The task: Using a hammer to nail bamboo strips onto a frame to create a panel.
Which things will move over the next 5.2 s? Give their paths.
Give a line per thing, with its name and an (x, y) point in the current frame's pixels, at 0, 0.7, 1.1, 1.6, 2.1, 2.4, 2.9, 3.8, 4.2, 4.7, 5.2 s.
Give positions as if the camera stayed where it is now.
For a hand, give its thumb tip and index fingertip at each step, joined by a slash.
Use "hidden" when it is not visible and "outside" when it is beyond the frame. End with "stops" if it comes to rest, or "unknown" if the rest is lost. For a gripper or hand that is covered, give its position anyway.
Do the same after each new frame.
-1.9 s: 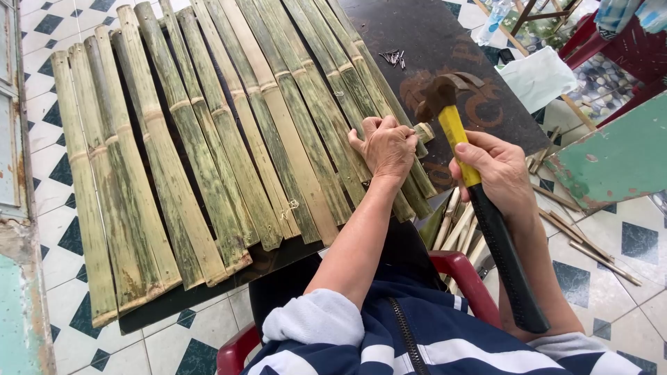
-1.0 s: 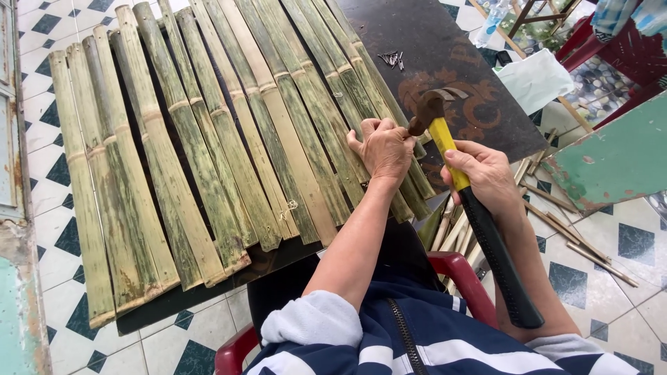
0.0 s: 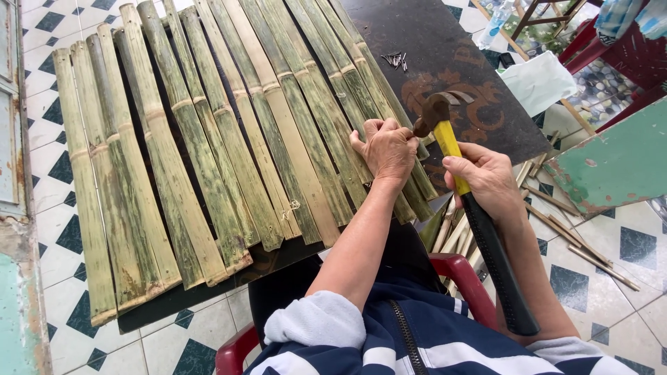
right hand: (445, 161)/(442, 148) (449, 155)/(442, 139) (440, 163)/(438, 160) (449, 155)/(450, 159) (441, 161)/(439, 153) (444, 159)/(439, 146) (451, 154)/(446, 138) (456, 152)/(454, 135) (444, 157)/(441, 142) stops

